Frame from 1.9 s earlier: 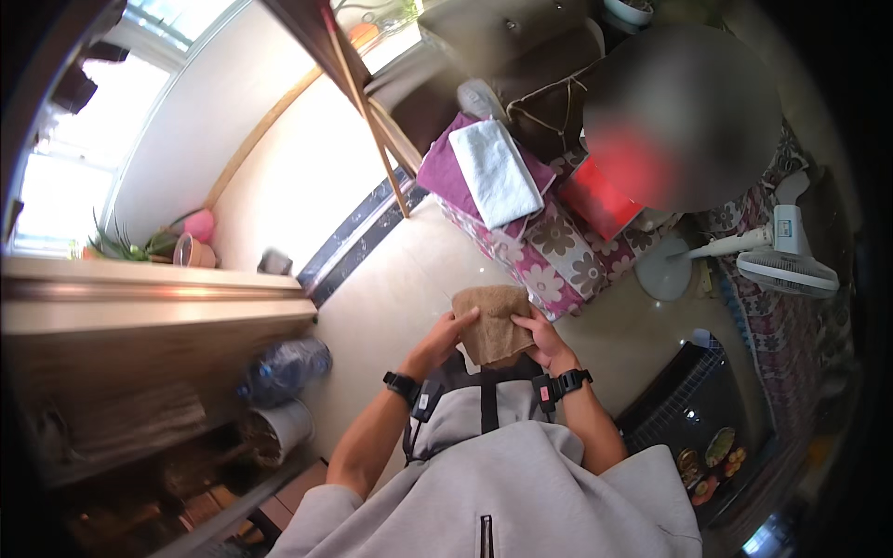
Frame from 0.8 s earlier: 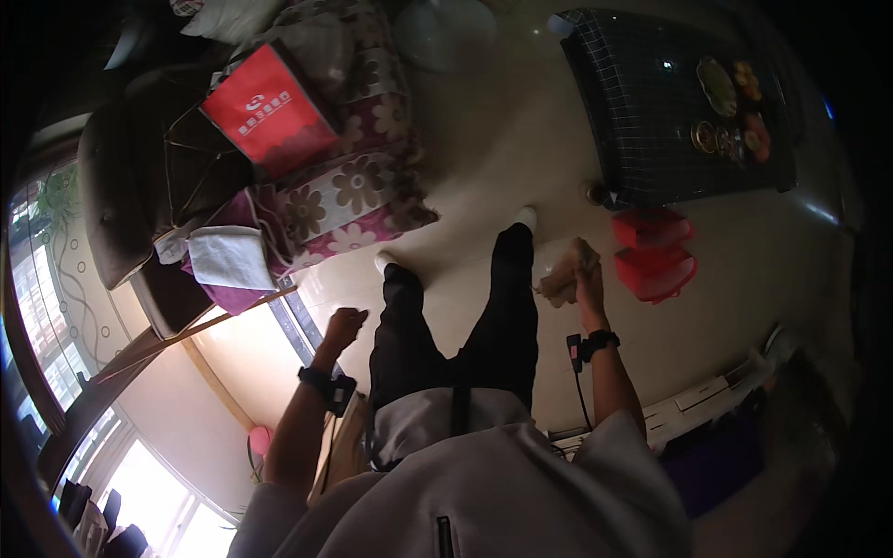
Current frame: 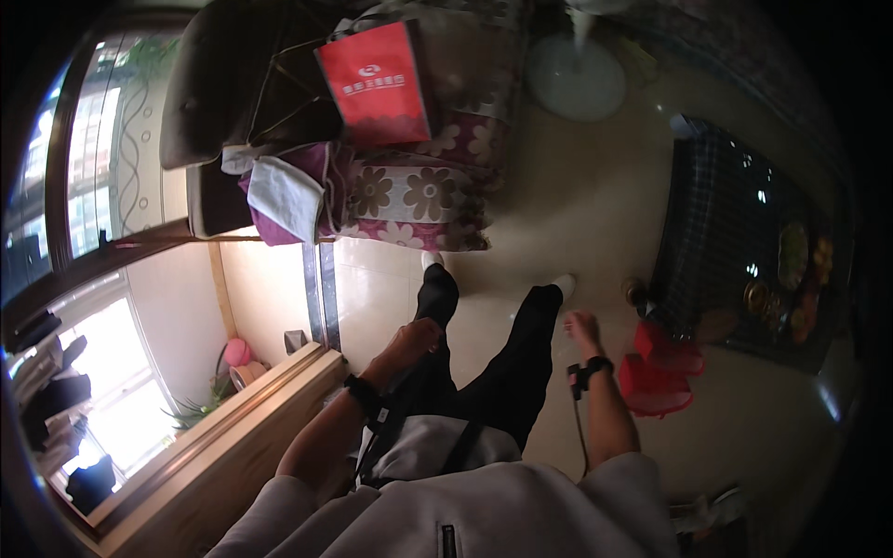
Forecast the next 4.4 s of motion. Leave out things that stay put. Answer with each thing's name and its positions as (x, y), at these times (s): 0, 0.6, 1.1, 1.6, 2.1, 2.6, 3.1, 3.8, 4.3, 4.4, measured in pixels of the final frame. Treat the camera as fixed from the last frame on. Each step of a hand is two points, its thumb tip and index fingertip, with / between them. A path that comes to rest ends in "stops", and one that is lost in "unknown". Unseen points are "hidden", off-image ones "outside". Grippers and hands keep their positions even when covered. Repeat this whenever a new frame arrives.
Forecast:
folded white towel: (285, 198) (285, 198) (294, 203) (283, 216) (280, 231) (231, 217) (280, 202) stops
red gift bag: (374, 85) (374, 85) (374, 85) (374, 85) (374, 85) (374, 85) (374, 85) (378, 77) (377, 88) (351, 81)
left hand: (435, 335)/(439, 335) (298, 279)/(303, 281) (324, 236)/(333, 239) (296, 246)/(293, 239) (272, 254)/(266, 236) (216, 240)/(203, 234) (423, 214)/(429, 213) (448, 255)/(450, 253) (377, 118)/(320, 98) (364, 85)/(322, 55)
right hand: (569, 313)/(565, 318) (351, 218)/(366, 193) (330, 238)/(342, 231) (294, 236)/(304, 240) (246, 237)/(267, 248) (350, 159)/(357, 167) (498, 82)/(505, 92) (424, 44)/(429, 16) (410, 69)/(414, 65) (391, 61)/(394, 61)

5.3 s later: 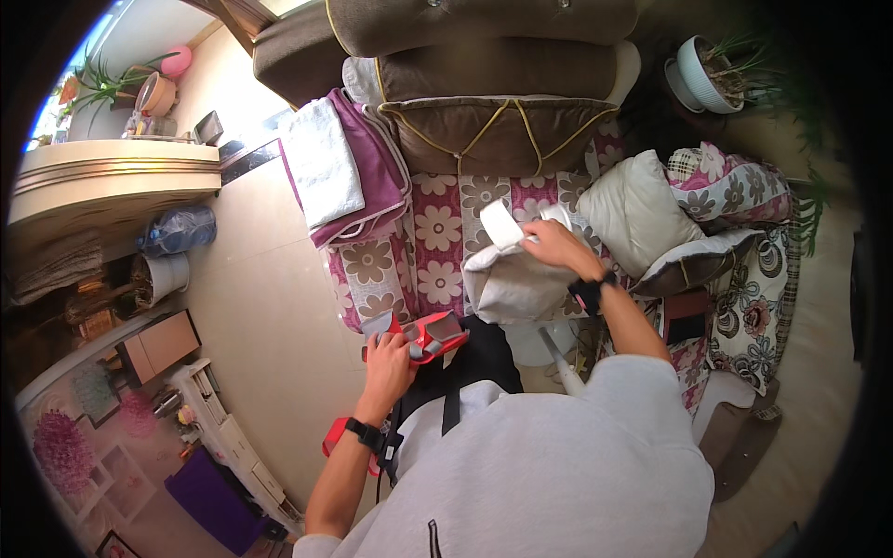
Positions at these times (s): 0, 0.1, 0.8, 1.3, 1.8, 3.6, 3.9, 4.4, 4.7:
red gift bag: (426, 336) (424, 339) (399, 321) (403, 306) (403, 268) (392, 264) stops
cream backpack: (519, 275) (515, 270) (459, 184) (474, 176) stops
cream pillow: (636, 212) (636, 212) (636, 212) (636, 212) (636, 212) (652, 168) (622, 177) (617, 154) (612, 159)
left hand: (412, 363)/(412, 349) (409, 357)/(408, 343) (398, 322)/(379, 329) (396, 302)/(382, 299) (384, 280)/(374, 283) (630, 217)/(636, 184) (597, 238)/(597, 209) (614, 244)/(626, 219) (570, 251)/(572, 235)
right hand: (524, 243)/(529, 241) (538, 239)/(546, 236) (485, 176)/(485, 141) (540, 335)/(541, 329) (559, 349)/(559, 345) (663, 158)/(668, 147) (606, 166)/(631, 142) (625, 176)/(632, 154) (598, 197)/(619, 174)

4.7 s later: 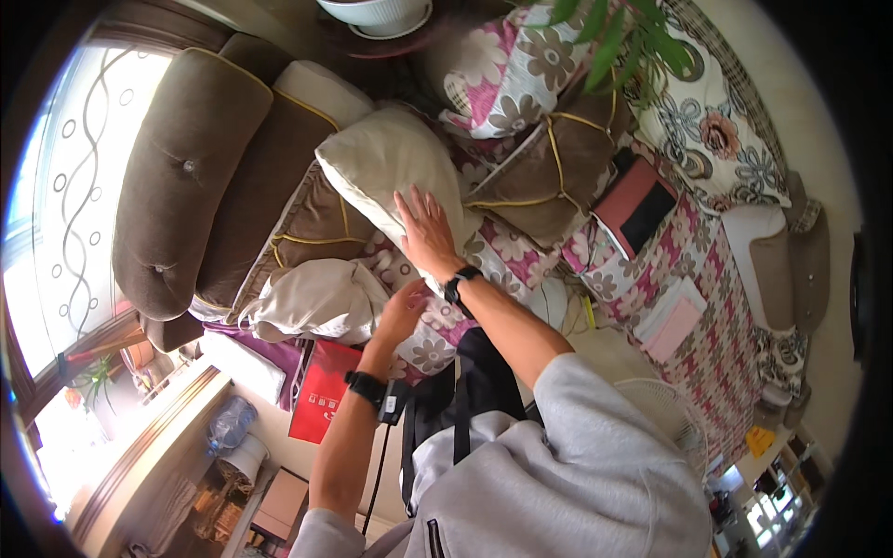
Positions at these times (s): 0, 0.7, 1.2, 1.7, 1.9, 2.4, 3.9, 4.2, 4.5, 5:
pink floral fringed cover: (513, 67) (513, 67) (513, 67) (513, 67) (513, 67) (582, 13) (559, 15) (580, 6) outside (636, 16)
left hand: (425, 303)/(421, 281) (356, 387)/(359, 376) (358, 376)/(362, 363) (419, 331)/(425, 316) (450, 314)/(452, 300) (471, 306)/(469, 290) (461, 308)/(460, 298) (499, 270)/(491, 258) (569, 140)/(527, 112) (649, 174)/(636, 167)
right hand: (408, 231)/(402, 194) (566, 323)/(564, 323) (568, 324)/(563, 322) (561, 213)/(562, 214) (520, 146)/(536, 137) (496, 93)/(501, 85) (478, 84)/(481, 62) (496, 76)/(493, 75) (598, 130)/(600, 140) (610, 81)/(605, 61)

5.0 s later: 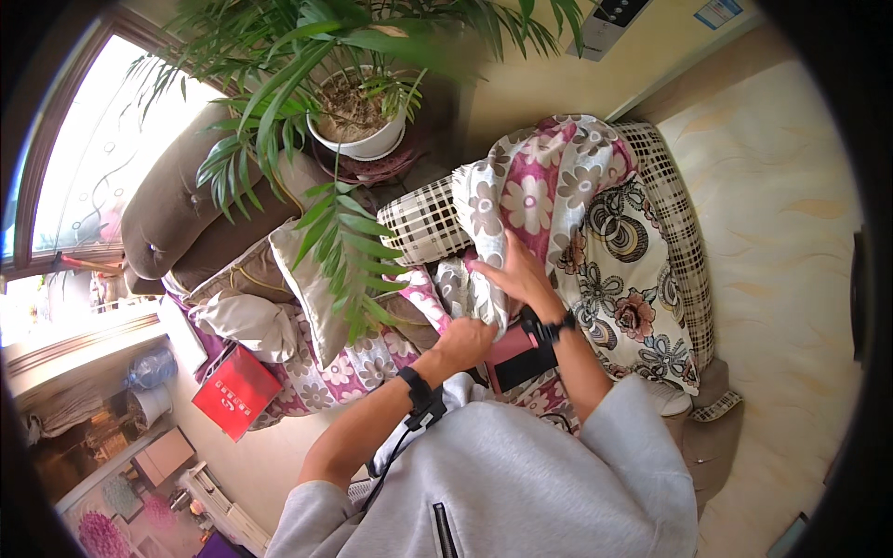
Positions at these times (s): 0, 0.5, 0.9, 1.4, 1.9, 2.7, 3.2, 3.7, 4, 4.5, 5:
pink floral fringed cover: (533, 209) (527, 222) (525, 258) (464, 249) (440, 206) (412, 211) (441, 214) (435, 207) (437, 212) (450, 203) (466, 203)
left hand: (488, 343)/(480, 334) (464, 343)/(446, 327) (424, 360)/(429, 350) (318, 299)/(310, 298) (395, 291)/(390, 276) (394, 265)/(379, 248) (428, 293)/(429, 286) (412, 312)/(415, 308) stops
right hand: (491, 259)/(503, 238) (560, 235)/(543, 219) (576, 299)/(569, 279) (527, 232)/(527, 201) (489, 218)/(488, 202) (409, 218)/(401, 196) (395, 226)/(388, 213) (388, 189)/(383, 180) (392, 229)/(387, 212) (400, 219)/(403, 214) (427, 278)/(421, 263)

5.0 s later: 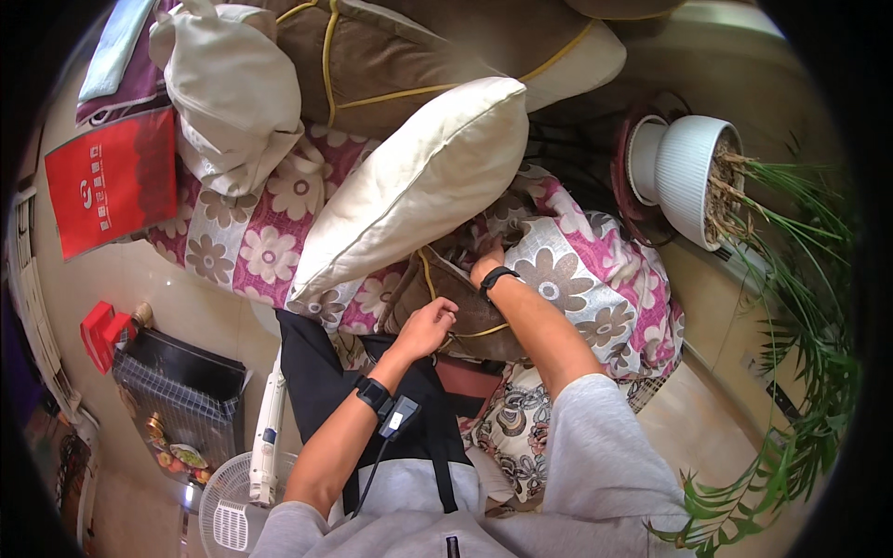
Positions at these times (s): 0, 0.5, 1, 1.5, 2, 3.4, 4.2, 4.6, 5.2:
pink floral fringed cover: (583, 276) (585, 283) (577, 279) (595, 295) (572, 280) (582, 284) (579, 276) (557, 278) (539, 310)
left hand: (450, 316)/(453, 311) (516, 302)/(520, 278) (569, 298)/(609, 275) (562, 292)/(607, 275) (557, 290)/(606, 258) (564, 301)/(603, 271) (563, 298)/(606, 274) (560, 294)/(605, 273) (581, 340)/(621, 320)
right hand: (469, 270)/(474, 246) (518, 346)/(518, 336) (661, 346)/(673, 353) (679, 387)/(679, 387) (671, 335)/(666, 329) (660, 363)/(651, 351) (606, 381)/(606, 376) (623, 359)/(618, 352) (556, 426)/(559, 421)

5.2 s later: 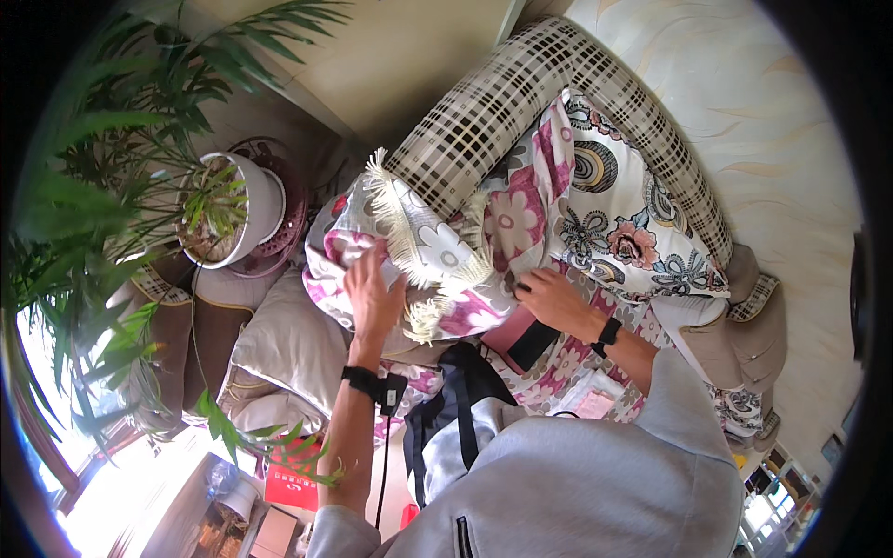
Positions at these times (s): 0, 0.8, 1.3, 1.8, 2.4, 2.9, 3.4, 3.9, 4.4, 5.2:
pink floral fringed cover: (433, 254) (464, 244) (436, 227) (427, 219) (427, 219) (427, 219) (427, 219) (427, 219) (449, 205) (443, 216)
large white flower-patterned cushion: (624, 216) (624, 216) (624, 216) (624, 216) (624, 216) (624, 216) (624, 216) (624, 216) (617, 216) (602, 221)
left hand: (400, 280)/(376, 241) (335, 306)/(331, 307) (383, 321)/(361, 297) (326, 393)/(327, 381) (336, 407)/(339, 395) (327, 412)/(330, 400) (373, 388)/(374, 375) (442, 341)/(433, 299) (463, 227)/(454, 174) (445, 225)/(455, 188)
right hand: (522, 303)/(522, 295) (629, 226)/(623, 218) (448, 365)/(430, 345) (604, 368)/(600, 366) (597, 399)/(592, 390) (598, 409)/(593, 402) (611, 419)/(605, 410) (610, 398)/(609, 391) (639, 295)/(655, 273) (634, 270)/(636, 264)

